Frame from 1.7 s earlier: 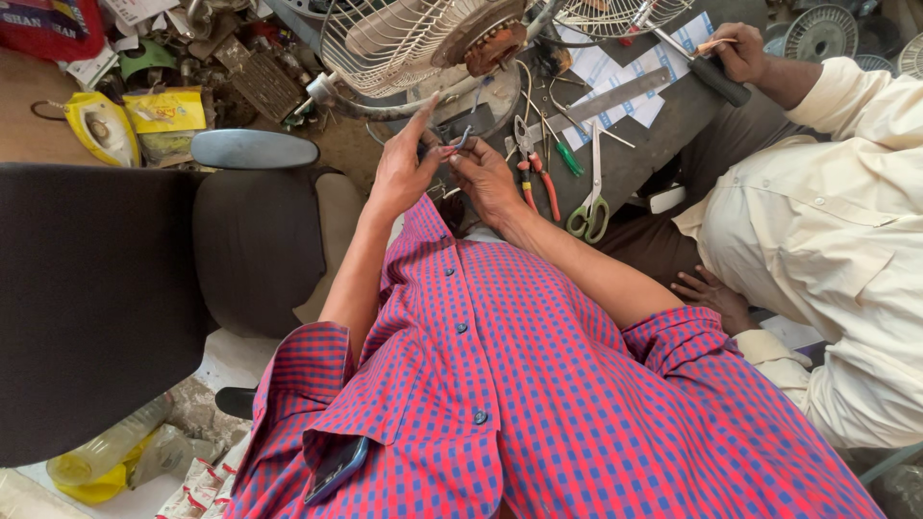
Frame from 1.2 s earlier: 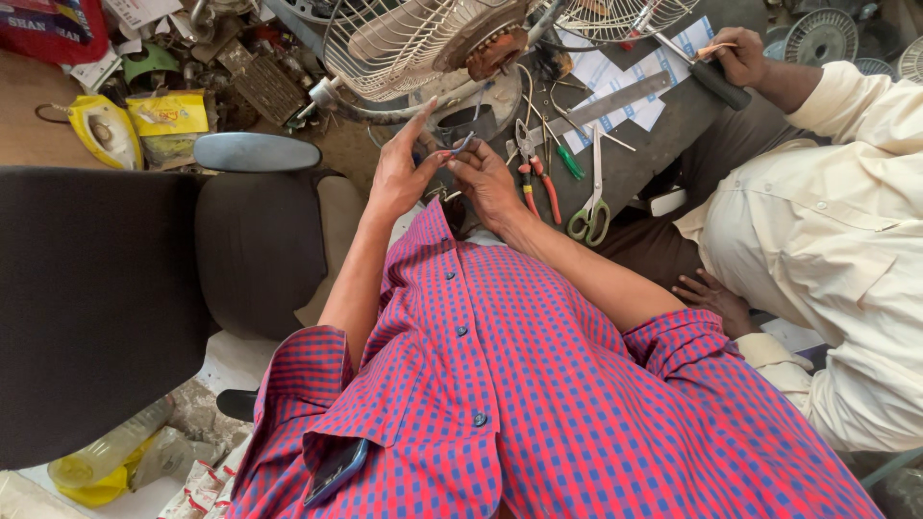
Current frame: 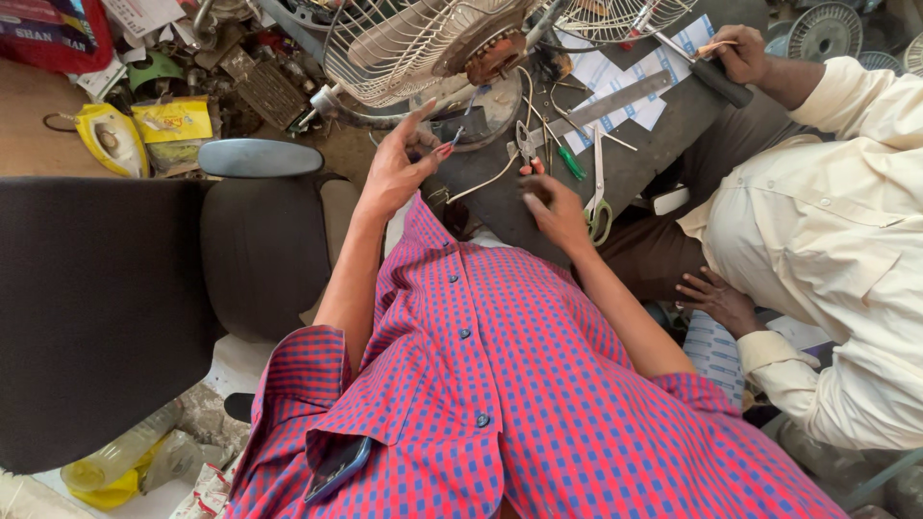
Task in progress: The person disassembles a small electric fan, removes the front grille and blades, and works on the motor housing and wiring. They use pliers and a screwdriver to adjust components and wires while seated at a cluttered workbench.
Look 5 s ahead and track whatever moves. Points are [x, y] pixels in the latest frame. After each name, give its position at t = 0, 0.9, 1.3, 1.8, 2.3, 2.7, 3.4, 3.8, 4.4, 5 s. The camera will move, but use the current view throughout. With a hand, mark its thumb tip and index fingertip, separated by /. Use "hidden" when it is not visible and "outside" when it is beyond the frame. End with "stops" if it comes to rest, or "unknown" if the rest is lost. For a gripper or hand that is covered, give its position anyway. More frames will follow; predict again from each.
green-handled scissors: [598, 196] [594, 196] [595, 199] [502, 218] [476, 189] [477, 184] [478, 184] [481, 183] [479, 183] [483, 176]
left hand: [438, 158]/[433, 99] [436, 155]/[433, 102] [434, 155]/[431, 102] [434, 155]/[427, 96] [436, 153]/[402, 84] [441, 151]/[398, 84] [438, 154]/[398, 88] stops
right hand: [527, 198]/[525, 180] [579, 224]/[601, 198] [587, 233]/[608, 193] [532, 239]/[499, 218] [471, 224]/[471, 183] [483, 214]/[479, 178] [477, 210]/[475, 173] [487, 206]/[471, 173] [483, 202]/[471, 168] [486, 201]/[480, 171]

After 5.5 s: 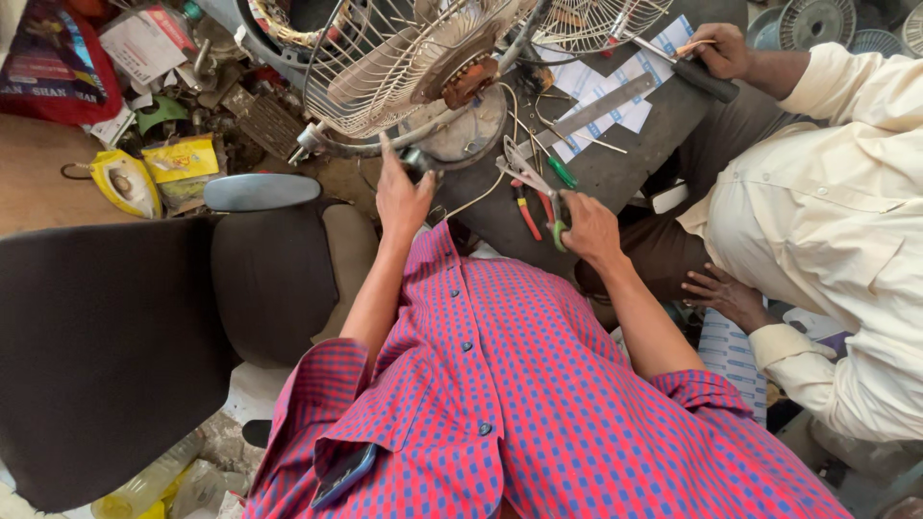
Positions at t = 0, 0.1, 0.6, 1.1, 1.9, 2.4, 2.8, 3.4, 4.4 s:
small table fan with wire cage: [438, 74] [438, 74] [438, 74] [438, 74] [456, 74] [454, 50] [444, 20] outside outside
green-handled scissors: [547, 192] [552, 187] [556, 182] [554, 188] [583, 192] stops
round black motor cover: [456, 236] [459, 232] [476, 209] [495, 183] [534, 151] [580, 116] stops
left hand: [427, 174]/[381, 132] [431, 173]/[386, 128] [443, 211]/[439, 154] [498, 217]/[537, 187] [417, 86]/outside [409, 53]/outside outside outside outside
right hand: [551, 223]/[562, 193] [554, 222]/[568, 191] [563, 222]/[574, 181] [529, 178]/[519, 189] [527, 142]/[537, 115] [517, 96]/[524, 82] [508, 76]/[528, 70] [533, 64]/[551, 64] [462, 16]/outside

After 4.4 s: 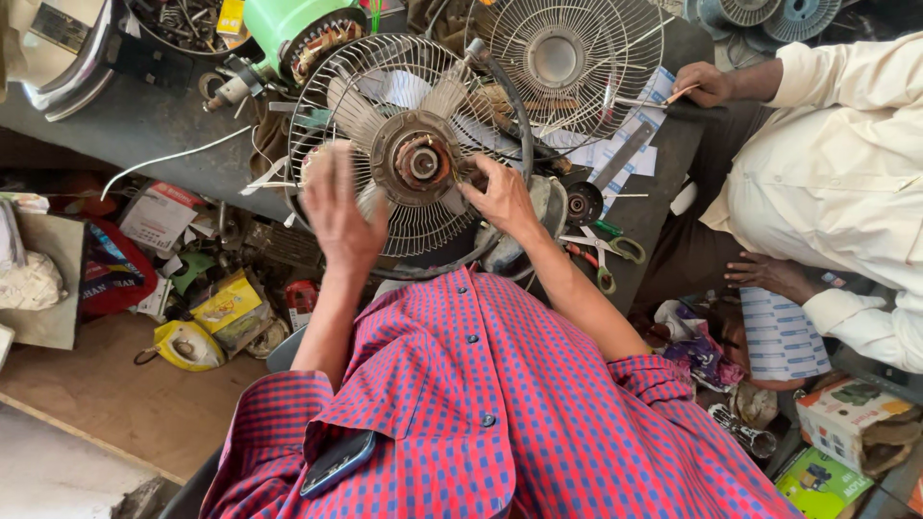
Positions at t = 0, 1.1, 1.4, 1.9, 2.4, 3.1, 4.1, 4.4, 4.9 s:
left hand: [380, 184]/[337, 145] [448, 223]/[439, 182] [446, 218]/[404, 180] [438, 219]/[390, 176] [442, 211]/[376, 163] [443, 213]/[379, 154] [413, 229]/[384, 190] [407, 219]/[375, 195] [406, 228]/[389, 205]
right hand: [460, 187]/[465, 165] [467, 200]/[459, 185] [466, 200]/[453, 195] [465, 217]/[456, 209] [468, 213]/[456, 208] [470, 202]/[459, 206] [463, 224]/[462, 210] [456, 219]/[462, 209] [455, 216]/[461, 207]

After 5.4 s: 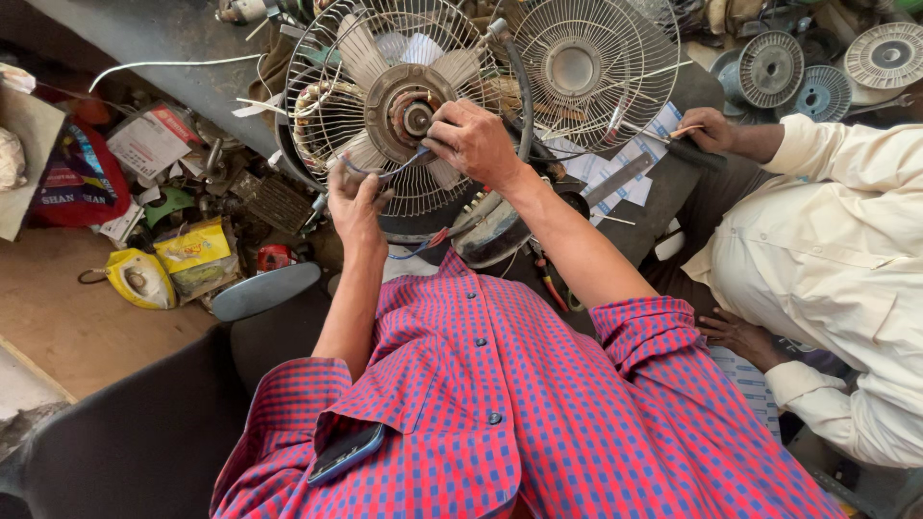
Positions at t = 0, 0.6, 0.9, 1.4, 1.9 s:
left hand: [373, 175]/[345, 152] [427, 166]/[419, 120] [412, 182]/[402, 136] [401, 183]/[398, 151] [424, 172]/[429, 154]

